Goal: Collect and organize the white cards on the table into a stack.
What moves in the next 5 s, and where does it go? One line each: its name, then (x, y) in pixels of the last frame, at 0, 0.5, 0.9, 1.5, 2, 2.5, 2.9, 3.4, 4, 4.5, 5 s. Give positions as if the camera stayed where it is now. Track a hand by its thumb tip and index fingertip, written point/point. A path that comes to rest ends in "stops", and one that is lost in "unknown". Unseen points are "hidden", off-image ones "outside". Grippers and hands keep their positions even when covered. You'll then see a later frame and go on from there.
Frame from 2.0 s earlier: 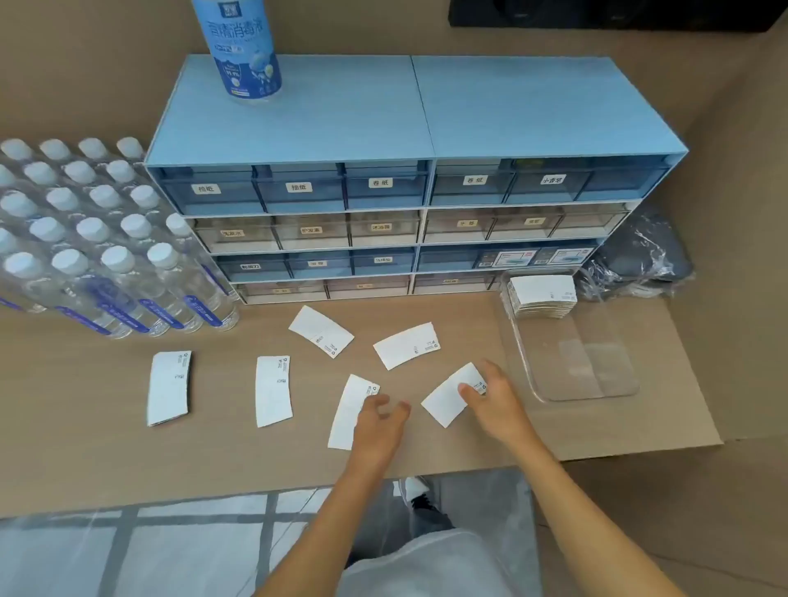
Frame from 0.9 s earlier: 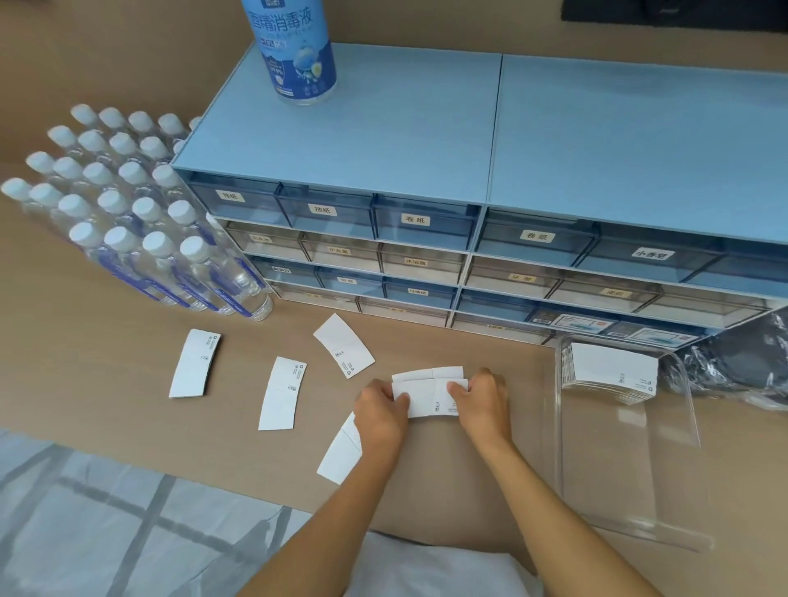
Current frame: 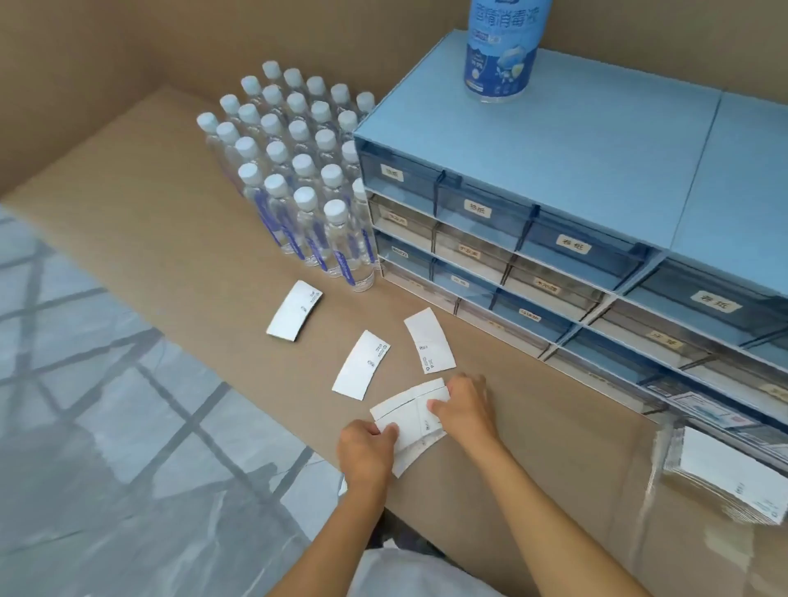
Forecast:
white card: (412, 416) (399, 435) (408, 412) (427, 354) (440, 349) (424, 350) (385, 342) (351, 373) (363, 366) (453, 382) (504, 428)
left hand: (390, 425)/(386, 440) (382, 445)/(376, 446) (382, 415)/(380, 415) (414, 328)/(408, 331) (429, 317)/(430, 319) (407, 329)/(406, 326) (359, 340)/(349, 331) (354, 405)/(347, 405) (360, 388)/(354, 387) (433, 385)/(431, 374) (480, 422)/(480, 403)
right hand: (431, 401)/(446, 393) (421, 415)/(438, 396) (429, 407)/(444, 410) (436, 367)/(438, 377) (449, 358)/(456, 373) (439, 360)/(446, 366) (409, 342)/(420, 335) (358, 349)/(369, 337) (379, 348)/(380, 335) (476, 382)/(479, 374) (517, 454)/(524, 436)

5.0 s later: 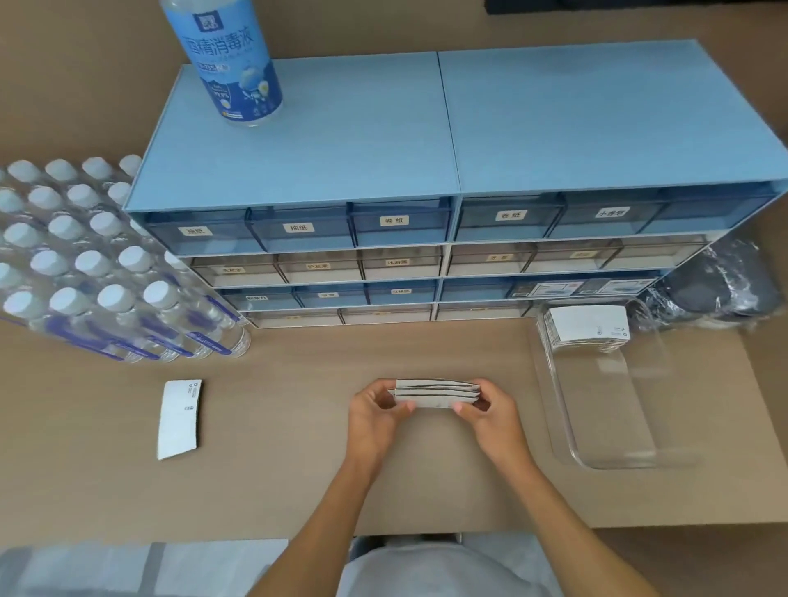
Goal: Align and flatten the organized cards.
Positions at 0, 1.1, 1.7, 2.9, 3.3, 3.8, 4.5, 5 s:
white card: (435, 395) (432, 400) (430, 401) (157, 429) (160, 423) (158, 425) (383, 383) (425, 391)
left hand: (414, 404)/(405, 388) (405, 392)/(416, 384) (410, 411)/(411, 390) (148, 447)/(148, 466) (149, 437)/(155, 456) (158, 437)/(162, 448) (369, 393)/(360, 373) (409, 408)/(394, 368)
right hand: (456, 408)/(453, 391) (461, 390)/(446, 388) (447, 412)/(446, 392) (167, 407)/(174, 386) (162, 403)/(167, 379) (166, 408)/(180, 393) (403, 396)/(408, 373) (431, 403)/(452, 370)

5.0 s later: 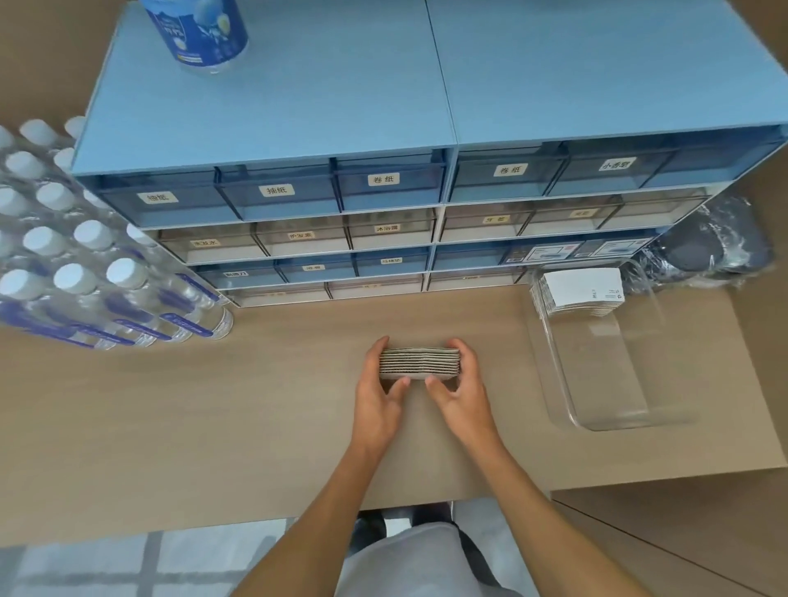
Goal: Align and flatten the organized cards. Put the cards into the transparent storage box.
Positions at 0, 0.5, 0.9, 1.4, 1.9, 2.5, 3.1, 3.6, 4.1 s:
white card: (420, 363) (419, 364) (415, 363) (423, 362) (437, 351) (568, 336) (622, 335) (597, 326) (590, 326)
left hand: (404, 381)/(387, 341) (390, 353)/(401, 349) (418, 372)/(406, 348) (401, 369)/(402, 354) (428, 358)/(411, 343) (555, 339)/(533, 323) (632, 346)/(623, 350) (598, 335)/(607, 342) (587, 333)/(594, 345)
right hand: (427, 375)/(447, 341) (450, 352)/(435, 351) (451, 348)/(437, 354) (435, 377)/(434, 354) (453, 351)/(460, 337) (585, 350)/(574, 335) (623, 342)/(610, 347) (593, 333)/(592, 347) (594, 330)/(601, 350)

